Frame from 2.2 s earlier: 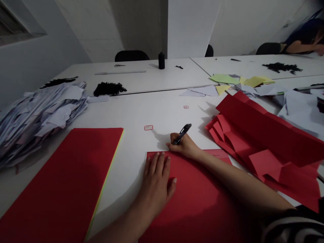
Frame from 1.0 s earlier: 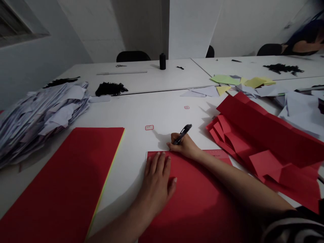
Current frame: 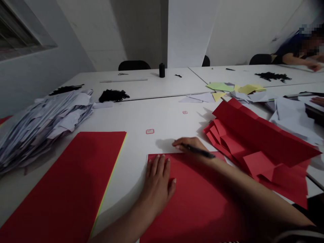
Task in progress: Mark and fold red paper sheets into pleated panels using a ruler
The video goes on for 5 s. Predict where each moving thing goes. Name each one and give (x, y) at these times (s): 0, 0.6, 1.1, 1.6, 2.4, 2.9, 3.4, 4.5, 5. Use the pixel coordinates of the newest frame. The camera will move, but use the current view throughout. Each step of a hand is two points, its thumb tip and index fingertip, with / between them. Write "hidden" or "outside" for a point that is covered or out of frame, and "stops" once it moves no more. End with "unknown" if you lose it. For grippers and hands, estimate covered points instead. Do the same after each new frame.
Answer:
black pen: (196, 151) (203, 168) (204, 164) (227, 153) (209, 155) (198, 171) (202, 169) stops
clear plastic ruler: (185, 157) (185, 154) (186, 151) (187, 154) (187, 154) (202, 158) (206, 155) stops
pleated red paper: (257, 146) (257, 146) (257, 146) (256, 131) (269, 136) stops
left hand: (171, 178)/(169, 161) (166, 179)/(175, 162) (169, 174)/(175, 161) (168, 172)/(174, 160) (172, 174)/(174, 164) (172, 177)/(174, 163) (173, 178)/(179, 162) stops
right hand: (178, 147)/(174, 145) (190, 160)/(182, 159) (193, 155)/(187, 152) (230, 146)/(220, 140) (199, 148)/(194, 143) (188, 161)/(180, 163) (191, 159)/(184, 162) stops

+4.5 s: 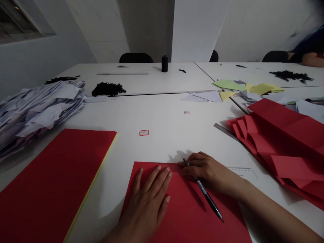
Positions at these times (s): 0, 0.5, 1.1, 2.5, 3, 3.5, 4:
black pen: (203, 190) (203, 190) (203, 189) (202, 180) (204, 178) stops
right hand: (191, 174)/(181, 176) (190, 174)/(181, 176) (190, 174)/(181, 176) (197, 167)/(188, 169) (204, 167)/(191, 167) stops

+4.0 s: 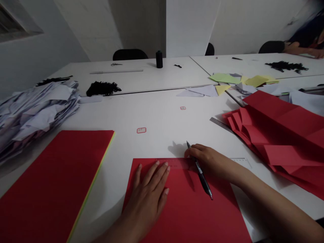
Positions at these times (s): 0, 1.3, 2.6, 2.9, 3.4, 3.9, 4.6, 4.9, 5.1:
black pen: (199, 170) (199, 170) (202, 169) (195, 140) (185, 136) (184, 137) (185, 137) (189, 133) (203, 127)
right hand: (199, 160)/(187, 160) (200, 160)/(187, 160) (191, 161)/(183, 156) (178, 149)/(178, 150) (173, 149)/(179, 150) (173, 150)/(179, 152) (173, 150)/(179, 152) (174, 143)/(180, 146) (184, 134)/(183, 134)

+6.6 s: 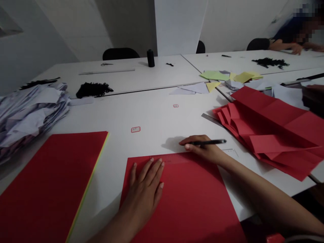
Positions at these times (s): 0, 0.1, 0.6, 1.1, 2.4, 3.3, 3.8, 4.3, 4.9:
black pen: (204, 142) (201, 138) (188, 137) (188, 138) (188, 138) (195, 146) (201, 177) (194, 165) (198, 157)
flat red paper sheet: (176, 196) (176, 196) (176, 196) (176, 196) (176, 196) (176, 196) (174, 203) (157, 203) (151, 189)
clear plastic ruler: (194, 157) (194, 157) (194, 157) (194, 157) (194, 157) (194, 157) (194, 161) (187, 156) (192, 150)
left hand: (160, 182)/(166, 164) (160, 182)/(166, 164) (160, 182)/(166, 163) (161, 182)/(167, 163) (160, 182)/(167, 163) (160, 182)/(165, 165) (155, 185)/(170, 173) (149, 183)/(158, 173) (158, 179)/(166, 161)
right hand: (185, 147)/(181, 146) (182, 145)/(179, 146) (174, 147)/(182, 147) (175, 147)/(182, 147) (175, 148)/(181, 148) (177, 146)/(172, 145) (190, 169)/(178, 168) (183, 160)/(173, 161) (189, 152)/(175, 153)

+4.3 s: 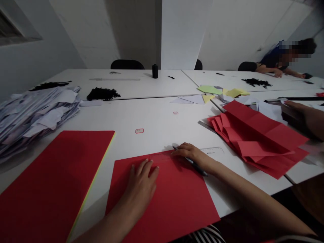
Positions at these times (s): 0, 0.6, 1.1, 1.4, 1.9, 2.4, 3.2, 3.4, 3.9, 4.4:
black pen: (190, 161) (194, 155) (193, 156) (193, 155) (193, 153) (194, 151) (196, 144) (191, 133) (185, 131) (185, 132)
flat red paper sheet: (158, 192) (153, 185) stops
clear plastic ruler: (185, 155) (190, 150) (191, 150) (191, 150) (190, 149) stops
left hand: (151, 177)/(158, 169) (159, 173)/(166, 158) (159, 173)/(166, 157) (159, 172)/(166, 157) (161, 173)/(166, 156) stops
right hand: (182, 157)/(173, 157) (187, 151)/(175, 151) (185, 151)/(175, 151) (185, 151)/(175, 150) (185, 149)/(175, 149) (186, 148)/(177, 146) (184, 143)/(178, 140) (178, 138)/(176, 139) (174, 140)/(180, 141) (174, 140)/(180, 141)

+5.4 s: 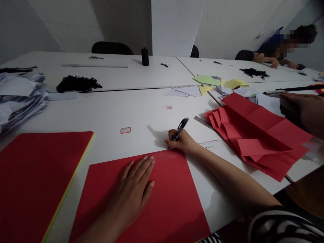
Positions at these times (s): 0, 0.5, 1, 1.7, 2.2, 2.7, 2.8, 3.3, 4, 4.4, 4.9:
black pen: (178, 132) (204, 132) (206, 184) (202, 178) (210, 185) (208, 186) (208, 187) (221, 183) (187, 174) (171, 176) (173, 175)
flat red paper sheet: (139, 197) (139, 197) (139, 197) (151, 208) (162, 215) (164, 215) (164, 216) (143, 201) (155, 218) (159, 207) (157, 200)
clear plastic ruler: (183, 151) (183, 151) (192, 162) (200, 157) (204, 162) (205, 162) (205, 163) (209, 157) (187, 156) (174, 156) (176, 157)
left hand: (153, 183)/(158, 161) (152, 183)/(157, 166) (156, 195)/(163, 182) (151, 227)/(144, 195) (158, 222)/(160, 196) (157, 222)/(162, 197) (157, 221)/(162, 198) (144, 216)/(141, 192) (158, 189)/(158, 172) (146, 183)/(155, 171) (158, 182)/(153, 161)
right hand: (166, 143)/(173, 144) (181, 133)/(178, 133) (197, 171)/(183, 169) (203, 167)/(189, 162) (210, 173)/(196, 168) (209, 174)/(194, 169) (209, 175)/(194, 169) (222, 171)/(206, 161) (190, 162)/(179, 159) (169, 163)/(160, 161) (168, 163)/(157, 160)

